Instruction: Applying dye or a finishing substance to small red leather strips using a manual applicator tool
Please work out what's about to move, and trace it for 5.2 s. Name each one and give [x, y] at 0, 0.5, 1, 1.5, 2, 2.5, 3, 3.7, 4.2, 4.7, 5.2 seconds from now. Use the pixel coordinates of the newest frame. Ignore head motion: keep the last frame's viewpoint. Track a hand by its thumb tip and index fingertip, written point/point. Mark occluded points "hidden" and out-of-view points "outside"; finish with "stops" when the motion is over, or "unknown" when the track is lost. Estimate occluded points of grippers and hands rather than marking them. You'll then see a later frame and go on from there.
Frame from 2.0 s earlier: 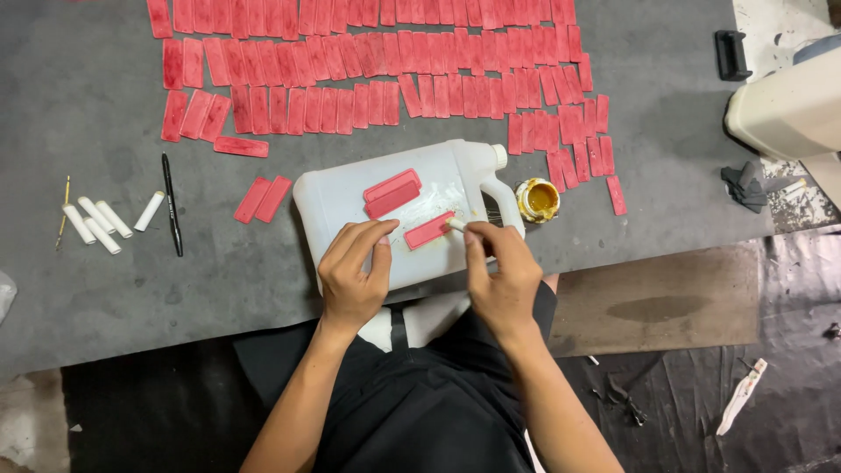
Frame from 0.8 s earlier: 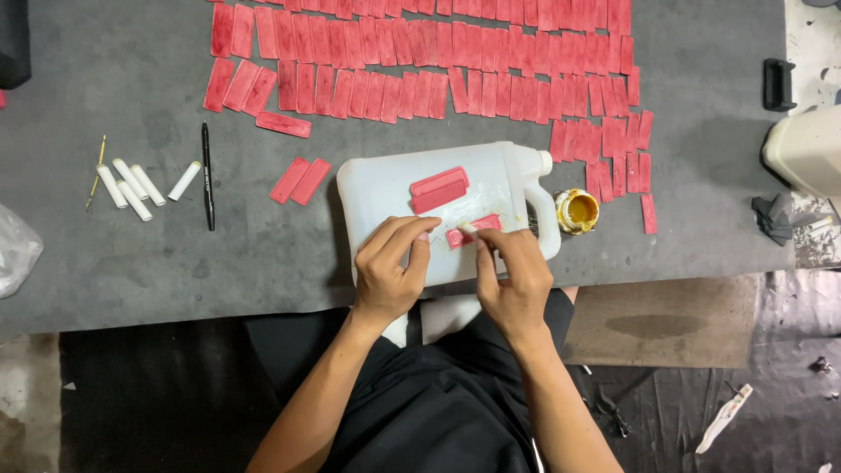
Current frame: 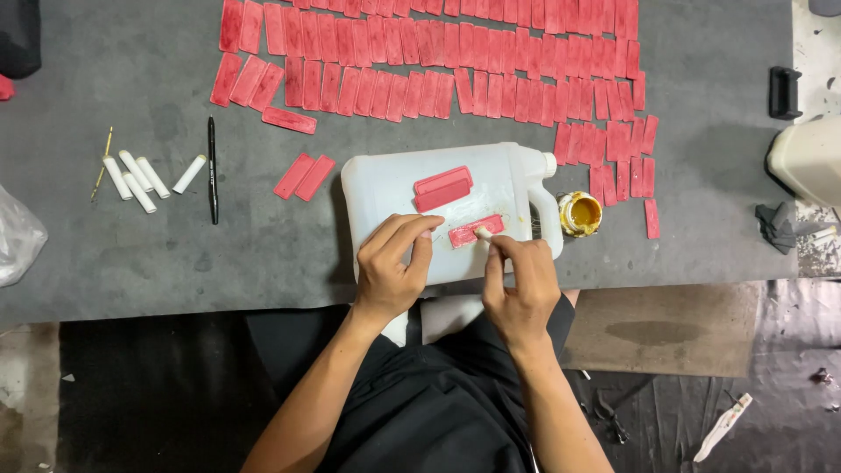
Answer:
white applicator stick: [485, 234] [483, 229] [488, 225] [509, 228] [510, 227] [502, 230] [509, 235] [471, 257] [482, 234] [492, 243] [563, 268]
left hand: [421, 225]/[444, 219] [423, 226]/[445, 220] [423, 226]/[445, 220] [423, 224]/[445, 218] [424, 224]/[446, 219] [424, 225]/[447, 221] [424, 225]/[445, 219] [425, 226]/[447, 220] [423, 227]/[444, 221] [426, 229]/[447, 223] [437, 252]/[460, 237]
right hand: [498, 243]/[490, 241] [496, 238]/[489, 235] [499, 235]/[489, 233] [517, 238]/[512, 237] [519, 241]/[512, 238] [510, 242]/[504, 241] [514, 249]/[508, 247] [471, 273]/[463, 272] [492, 248]/[482, 247] [504, 253]/[496, 254] [574, 280]/[573, 275]

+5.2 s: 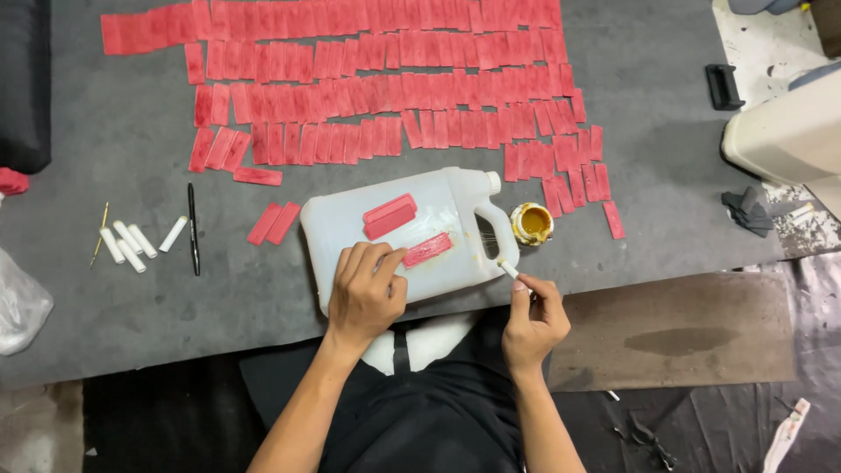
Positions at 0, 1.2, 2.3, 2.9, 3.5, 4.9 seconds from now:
white applicator stick: [510, 271] [573, 281] [654, 260] [659, 250] [610, 265] [570, 241]
red leather strip: [427, 250] [463, 247] [603, 230] [606, 222] stops
red leather strip: [389, 212] [389, 212] [389, 212] [389, 212] [389, 212] [433, 250]
left hand: [385, 269]/[404, 253] [452, 249]/[464, 242] [594, 209]/[602, 215] [634, 202]/[653, 195] [473, 214]/[485, 208] [429, 254]/[427, 232]
right hand: [522, 280]/[520, 276] [582, 290]/[583, 285] [658, 272]/[659, 264] [663, 261]/[665, 254] [621, 280]/[621, 271] [579, 246]/[584, 240]

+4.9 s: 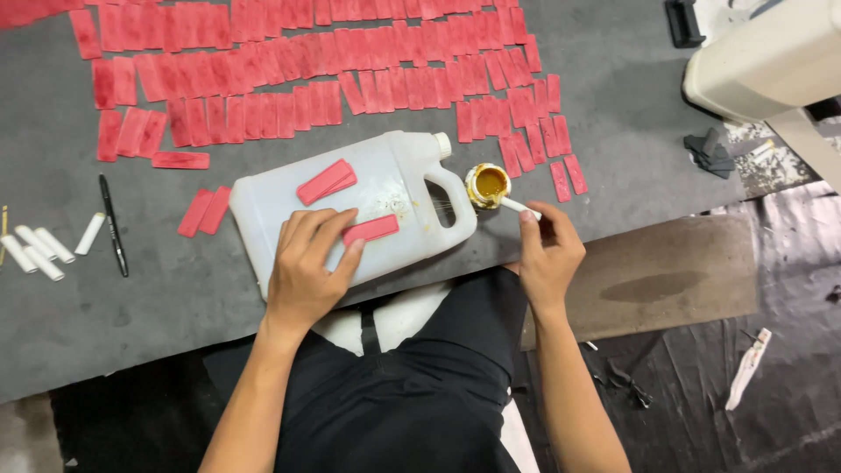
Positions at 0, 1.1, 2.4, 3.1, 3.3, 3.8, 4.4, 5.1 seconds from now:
white applicator stick: [518, 206] [558, 190] [377, 231] [344, 230] [353, 234] [335, 242] [363, 225] [386, 227]
left hand: [361, 237]/[356, 213] [342, 235]/[353, 225] [311, 228]/[323, 213] [296, 224]/[309, 211] stops
right hand: [527, 212]/[531, 205] [577, 195]/[577, 185] [387, 238]/[382, 233] [358, 238]/[347, 233] [366, 238]/[358, 236] [352, 247]/[335, 245] [376, 234]/[365, 229] [398, 233]/[392, 232]

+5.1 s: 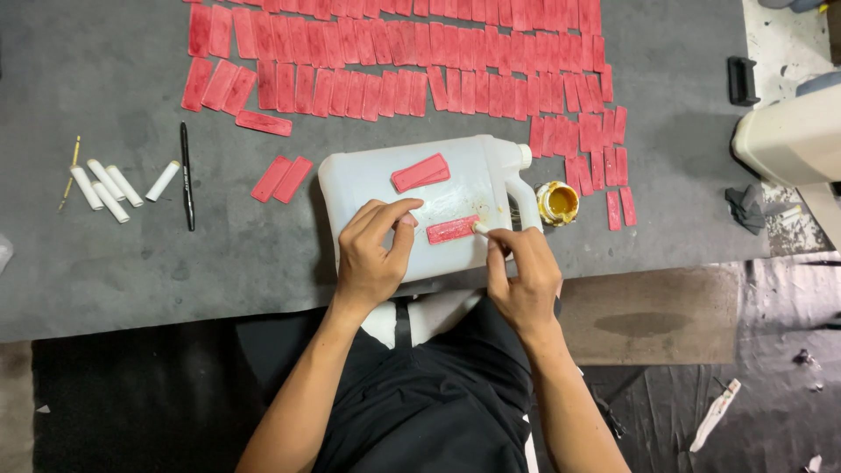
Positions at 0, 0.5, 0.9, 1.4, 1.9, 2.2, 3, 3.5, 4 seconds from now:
white applicator stick: [482, 229] [479, 230] [468, 237] [486, 232] [451, 237] [450, 233] [444, 244] [556, 275] [538, 294]
left hand: [405, 214]/[421, 205] [405, 213]/[422, 205] [405, 214]/[421, 205] [403, 214]/[421, 204] [402, 214]/[420, 204] [403, 214]/[419, 206] [406, 215]/[424, 205] [429, 233]/[442, 216] [441, 254]/[444, 234]
right hand: [493, 235]/[488, 234] [488, 241]/[481, 237] [475, 250]/[469, 248] [492, 244]/[487, 243] [462, 247]/[457, 243] [464, 240]/[456, 238] [454, 257]/[448, 255] [567, 286]/[567, 279] [549, 303]/[546, 296]

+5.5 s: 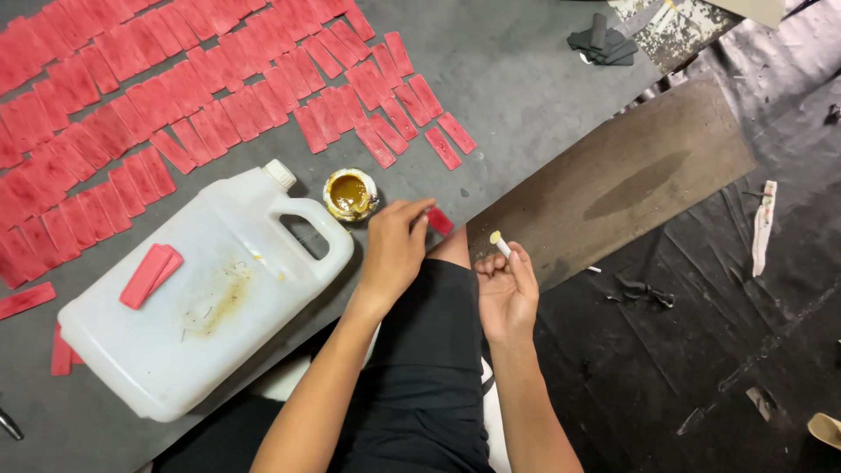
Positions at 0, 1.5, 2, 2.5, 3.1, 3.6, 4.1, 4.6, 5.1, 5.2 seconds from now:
white applicator stick: [502, 246] [489, 170] [495, 170] [490, 170] [482, 175] [462, 245] [367, 300] [343, 318] stops
red leather strip: [439, 221] [432, 160] [433, 154] stops
left hand: [424, 216]/[435, 201] [423, 177]/[419, 149] [426, 175]/[424, 150] [424, 179]/[420, 152] [419, 191]/[416, 162] [244, 328]/[246, 315] [151, 298]/[134, 281] [140, 300]/[105, 287] [131, 302]/[103, 294] [124, 303]/[100, 294]
right hand: [514, 255]/[511, 245] [501, 179]/[497, 169] [506, 179]/[503, 168] [501, 181]/[498, 171] [493, 185]/[490, 175] [479, 252]/[472, 238] [385, 302]/[377, 293] [361, 321]/[354, 313] stops

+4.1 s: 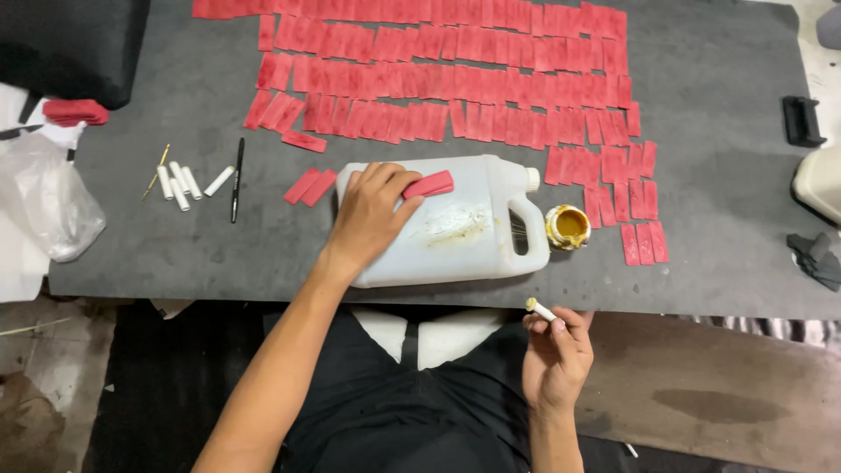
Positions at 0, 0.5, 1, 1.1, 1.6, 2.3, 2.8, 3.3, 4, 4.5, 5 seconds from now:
white applicator stick: [543, 311] [516, 311] [516, 313] [516, 314] [522, 315] [552, 301] [588, 228] [618, 222] [601, 233] [658, 202] [511, 236]
red leather strip: [427, 183] [422, 178] [424, 175] [424, 175] [433, 192] [453, 235] stops
left hand: [419, 199]/[419, 181] [414, 195]/[409, 172] [415, 192]/[411, 175] [413, 190]/[410, 174] [422, 206]/[418, 191] [440, 243]/[438, 231] [416, 224]/[425, 222] [413, 223]/[425, 226] [415, 225]/[424, 228] [412, 226]/[421, 228] [413, 223]/[423, 220]
right hand: [557, 323]/[556, 312] [531, 323]/[529, 313] [531, 324]/[527, 315] [531, 325]/[528, 315] [537, 324]/[532, 315] [562, 314]/[566, 301] [591, 230]/[592, 223] [628, 224]/[625, 219] [610, 243]/[610, 233] [675, 219]/[678, 211] [526, 240]/[524, 230]

